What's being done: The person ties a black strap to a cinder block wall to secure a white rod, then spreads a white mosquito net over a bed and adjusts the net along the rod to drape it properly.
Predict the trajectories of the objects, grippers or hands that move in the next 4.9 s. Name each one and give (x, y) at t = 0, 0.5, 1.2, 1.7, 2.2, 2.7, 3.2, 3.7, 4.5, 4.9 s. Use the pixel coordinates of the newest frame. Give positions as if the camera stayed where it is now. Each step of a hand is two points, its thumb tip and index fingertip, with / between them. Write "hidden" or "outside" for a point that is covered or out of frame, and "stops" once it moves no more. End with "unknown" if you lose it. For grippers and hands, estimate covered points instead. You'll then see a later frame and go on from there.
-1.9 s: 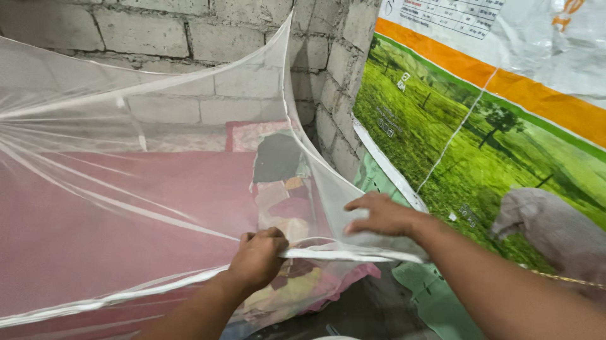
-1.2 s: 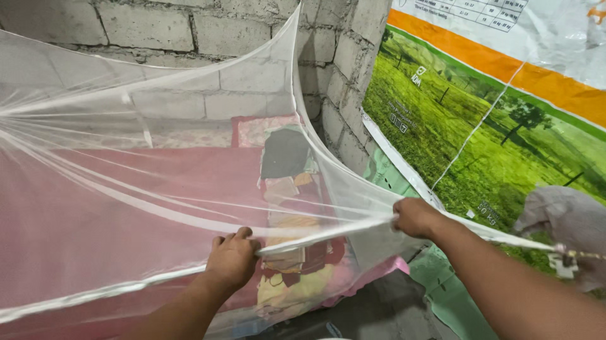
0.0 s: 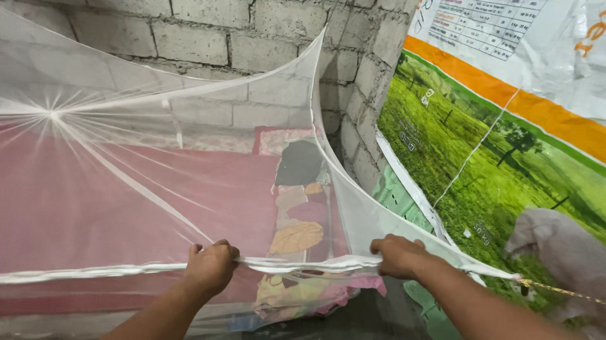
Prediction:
white mosquito net: (185, 184) (182, 191) (167, 190) (148, 191) (141, 194) (146, 194) (140, 191) (135, 187) (125, 185) (126, 184)
left hand: (232, 264)/(236, 264) (232, 273)/(235, 274) (190, 292)/(198, 286) (110, 314)/(131, 293) (79, 329)/(104, 288) (86, 331)/(105, 320) (101, 291)/(107, 289) (101, 261)/(108, 258) (87, 236)/(98, 234) (106, 254)/(116, 244)
right hand: (384, 273)/(375, 257) (391, 284)/(385, 286) (391, 281)/(388, 280) (399, 298)/(393, 304) (403, 306)/(399, 310) (420, 309)/(417, 314) (410, 303)/(410, 306) (402, 293)/(403, 299) (344, 292)/(345, 282) (358, 266)/(356, 261)

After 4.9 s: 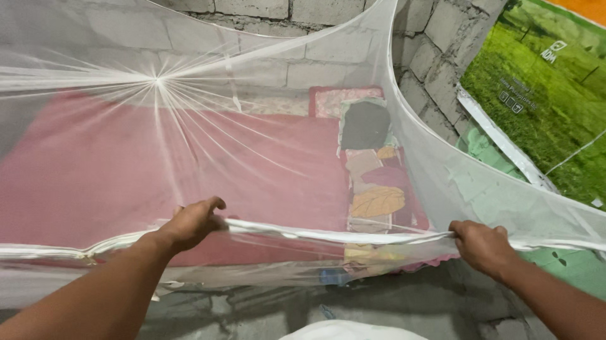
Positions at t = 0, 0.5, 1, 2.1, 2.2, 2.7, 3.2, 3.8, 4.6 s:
white mosquito net: (227, 153) (229, 154) (232, 157) (214, 156) (207, 154) (167, 143) (164, 147) (157, 150) (167, 145)
left hand: (219, 222)/(222, 211) (215, 216)/(217, 216) (204, 209)/(209, 211) (206, 198)/(209, 200) (211, 198)/(214, 199) (231, 209)/(233, 208) (194, 228)/(213, 224) (128, 230)/(138, 228) (139, 219)/(142, 219)
right hand: (459, 240)/(453, 234) (457, 232)/(450, 230) (452, 241)/(447, 237) (423, 255)/(422, 246) (416, 253)/(413, 247) (305, 259)/(288, 236) (302, 244)/(293, 201) (337, 225)/(334, 188) (342, 213)/(340, 188)

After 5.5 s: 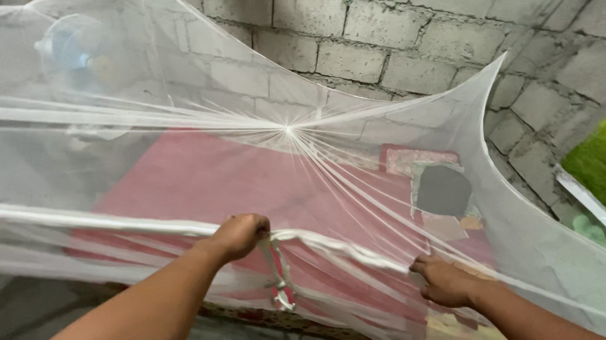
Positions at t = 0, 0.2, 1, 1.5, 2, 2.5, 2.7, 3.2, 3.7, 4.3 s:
white mosquito net: (279, 183) (272, 181) (241, 180) (233, 182) (225, 179) (234, 177) (238, 174) (245, 173) (242, 169) (229, 168)
left hand: (262, 236)/(265, 235) (257, 239)/(263, 243) (251, 260)/(265, 242) (205, 226)/(220, 189) (164, 200)/(174, 170) (149, 205)/(154, 177) (149, 202)/(155, 171) (150, 207)/(156, 176) (147, 201)/(159, 174) (136, 190)/(147, 184)
right hand: (427, 291)/(411, 269) (397, 292)/(380, 268) (307, 281)/(300, 235) (318, 266)/(321, 220) (326, 252)/(330, 210) (336, 241)/(337, 205) (338, 241)/(339, 205) (339, 251)/(336, 219) (346, 255)/(340, 222) (343, 261)/(343, 226)

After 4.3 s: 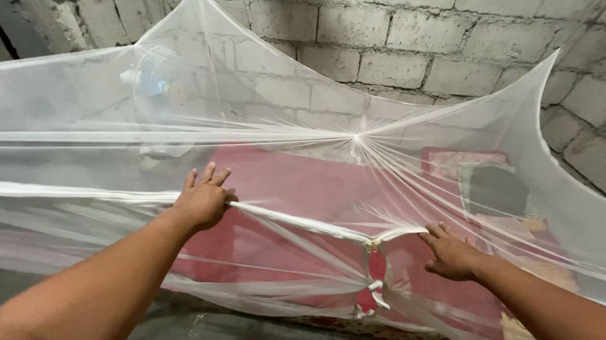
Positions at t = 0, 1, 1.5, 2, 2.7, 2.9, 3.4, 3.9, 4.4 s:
white mosquito net: (309, 179) (289, 178) (275, 176) (262, 172) (275, 159) (282, 157) (272, 153) (257, 146) (235, 149)
left hand: (229, 204)/(235, 198) (214, 208)/(216, 201) (223, 220)/(225, 211) (221, 225)/(224, 217) (182, 199)/(180, 197) (172, 193)/(173, 191) (131, 178)/(136, 173) (118, 178)/(120, 176) (94, 169)/(99, 169)
right hand: (428, 267)/(420, 232) (359, 250)/(354, 213) (287, 249)/(288, 203) (261, 232)/(264, 222) (273, 208)/(271, 199) (274, 200)/(272, 192) (265, 195)/(269, 191) (234, 199)/(238, 185) (168, 192)/(166, 139)

